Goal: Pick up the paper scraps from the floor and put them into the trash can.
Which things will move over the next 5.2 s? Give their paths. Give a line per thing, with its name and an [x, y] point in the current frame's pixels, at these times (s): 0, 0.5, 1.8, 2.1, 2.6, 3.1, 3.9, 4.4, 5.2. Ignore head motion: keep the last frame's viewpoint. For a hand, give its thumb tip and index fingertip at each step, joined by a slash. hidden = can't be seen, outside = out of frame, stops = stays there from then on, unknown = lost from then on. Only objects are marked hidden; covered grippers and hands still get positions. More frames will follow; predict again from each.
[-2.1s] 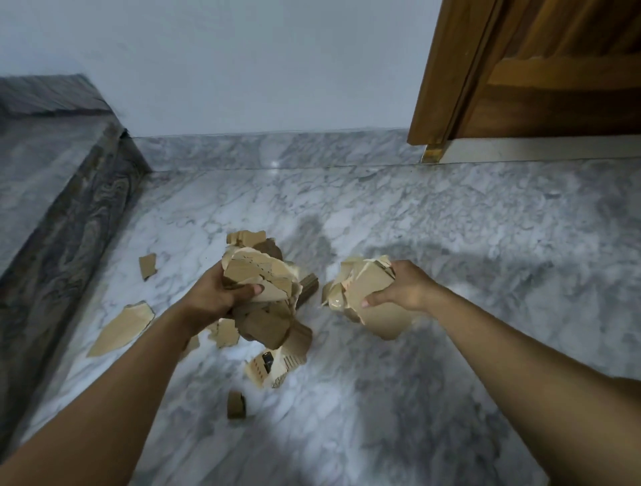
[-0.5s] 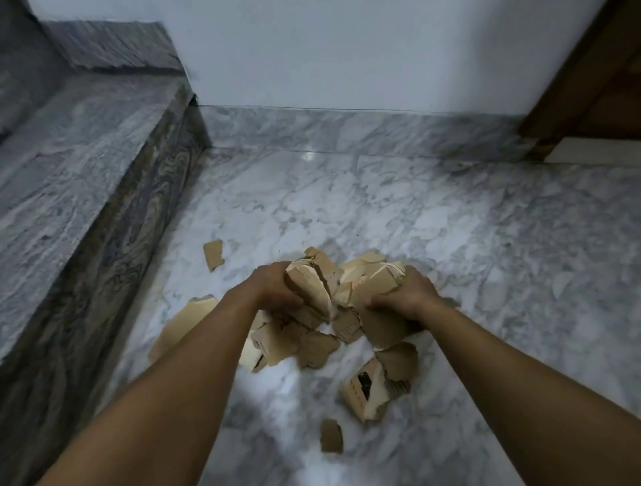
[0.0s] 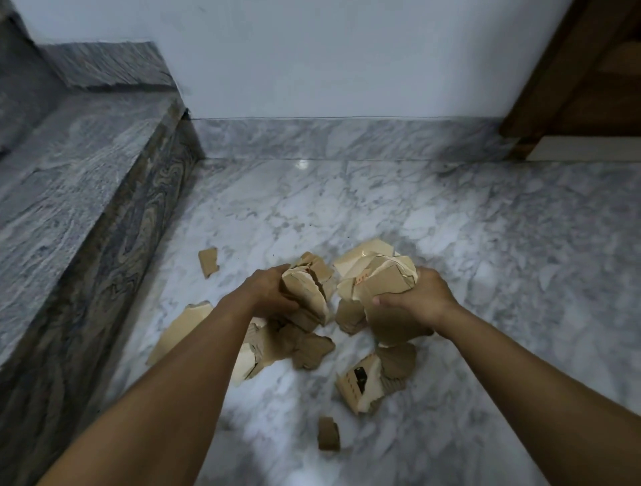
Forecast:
bunch of brown cardboard scraps: [306, 291] [294, 268] hidden hidden hidden hidden hidden hidden hidden
bunch of tan cardboard scraps: [381, 291] [399, 287] hidden hidden hidden hidden hidden hidden hidden
small bunch of cardboard scraps: hidden [303, 364] [303, 364] [303, 364] [303, 364] [303, 364] [303, 364] [310, 371] [256, 367]
left hand: [298, 307]/[299, 275] [291, 286]/[292, 256] unknown
right hand: [374, 300]/[390, 279] [391, 298]/[395, 278] unknown

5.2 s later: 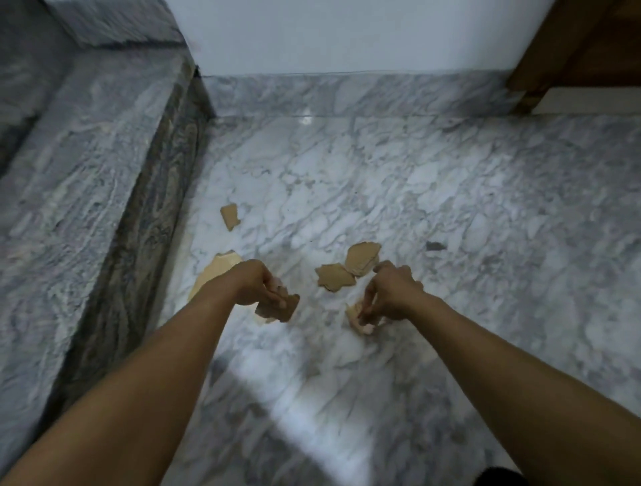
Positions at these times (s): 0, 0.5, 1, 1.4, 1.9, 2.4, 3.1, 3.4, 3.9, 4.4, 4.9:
printed cardboard scraps: [363, 315] [356, 334] [342, 297] [326, 292] [323, 297] [365, 298] [352, 271] [361, 254] outside hidden hidden
small bunch of cardboard scraps: [276, 306] [286, 313] [272, 312] [236, 284] [251, 279] [250, 221] [307, 252] [345, 236] outside hidden hidden
left hand: [286, 305]/[270, 298] [290, 317]/[280, 293] [274, 318]/[262, 306] [245, 292]/[230, 275] [248, 292]/[237, 271] [251, 229]/[238, 212] [308, 257]/[303, 246] [349, 230]/[360, 240] outside unknown
right hand: [358, 326]/[370, 313] [360, 326]/[364, 295] [340, 295]/[346, 278] [318, 290]/[326, 249] [312, 302]/[327, 290] [356, 286]/[361, 274] [339, 272]/[345, 270] [365, 243]/[366, 246] outside unknown

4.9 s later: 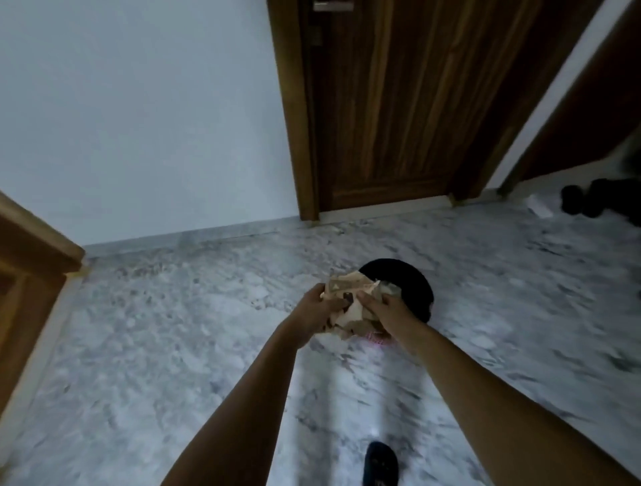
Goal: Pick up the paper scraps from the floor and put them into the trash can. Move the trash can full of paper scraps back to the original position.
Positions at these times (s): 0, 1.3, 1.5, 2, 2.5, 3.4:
pink and black trash can: [399, 293] [389, 310] [415, 312] [606, 381] outside outside
bunch of tan cardboard scraps: hidden [396, 292] [423, 293] outside outside outside
printed cardboard scraps: [363, 304] [418, 294] [449, 297] outside outside outside
left hand: [348, 303]/[343, 293] [381, 280]/[366, 278] [408, 270]/[395, 273] [629, 305]/[609, 304] outside outside
right hand: [358, 291]/[360, 302] [431, 316]/[429, 319] [465, 321]/[461, 328] outside outside outside

